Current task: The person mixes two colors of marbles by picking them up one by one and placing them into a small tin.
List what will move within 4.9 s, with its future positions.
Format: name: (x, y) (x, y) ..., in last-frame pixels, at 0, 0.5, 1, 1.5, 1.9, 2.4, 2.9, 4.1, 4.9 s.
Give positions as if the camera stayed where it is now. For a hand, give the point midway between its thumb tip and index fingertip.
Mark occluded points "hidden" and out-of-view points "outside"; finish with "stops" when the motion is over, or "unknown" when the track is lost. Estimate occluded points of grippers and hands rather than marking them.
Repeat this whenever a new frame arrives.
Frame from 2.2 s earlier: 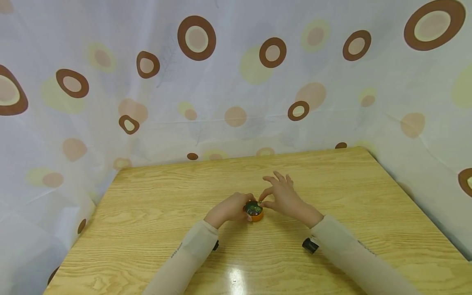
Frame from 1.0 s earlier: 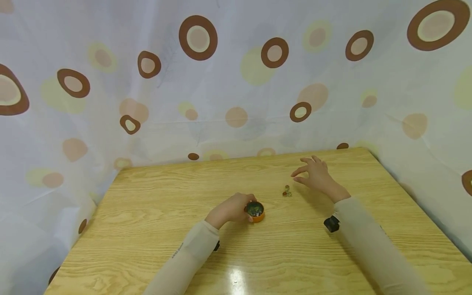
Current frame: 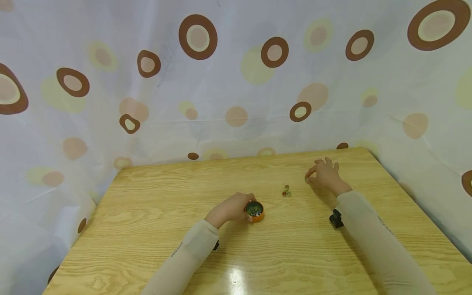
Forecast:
clear greenish glass marble: (306, 180) (301, 180) (285, 182) (263, 197) (258, 205) hidden hidden hidden hidden
yellow-green glass marble: (287, 187) (287, 187) (287, 187) (287, 187) (287, 187) (287, 187) (287, 187) (286, 188) (270, 191)
right hand: (309, 178) (303, 178) (289, 181) (268, 196) (264, 202) (274, 191) (291, 184) (290, 186) (275, 190)

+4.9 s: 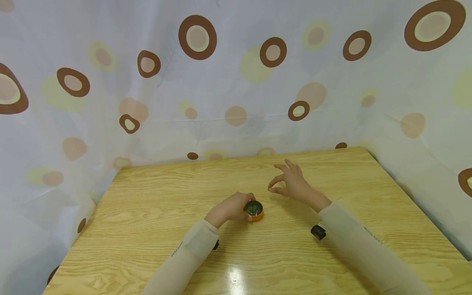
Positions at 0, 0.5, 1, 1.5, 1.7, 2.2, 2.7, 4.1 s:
yellow-green glass marble: (269, 189) (259, 201) hidden hidden hidden hidden hidden hidden
right hand: (274, 188) (264, 199) (270, 193) (284, 186) (288, 186) stops

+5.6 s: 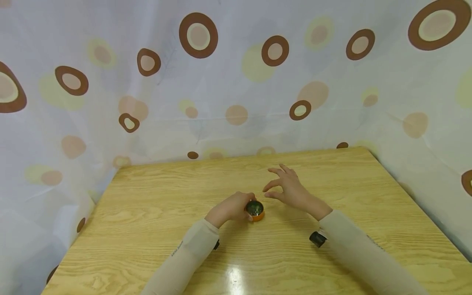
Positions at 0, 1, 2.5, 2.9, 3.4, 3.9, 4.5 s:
pale green glass marble: hidden (290, 193) (269, 194) (260, 203) hidden hidden hidden
right hand: (270, 192) (293, 190) (274, 194) (266, 201) (272, 194) (283, 188) (288, 190)

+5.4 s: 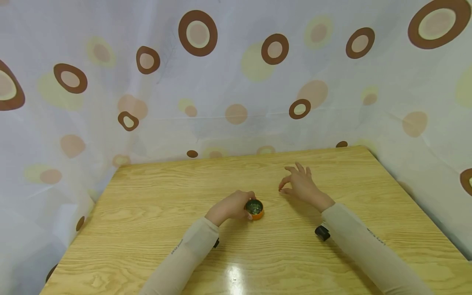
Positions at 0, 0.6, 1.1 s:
red glass marble: (280, 189) (265, 195) (259, 203)
right hand: (284, 190) (270, 194) (264, 202)

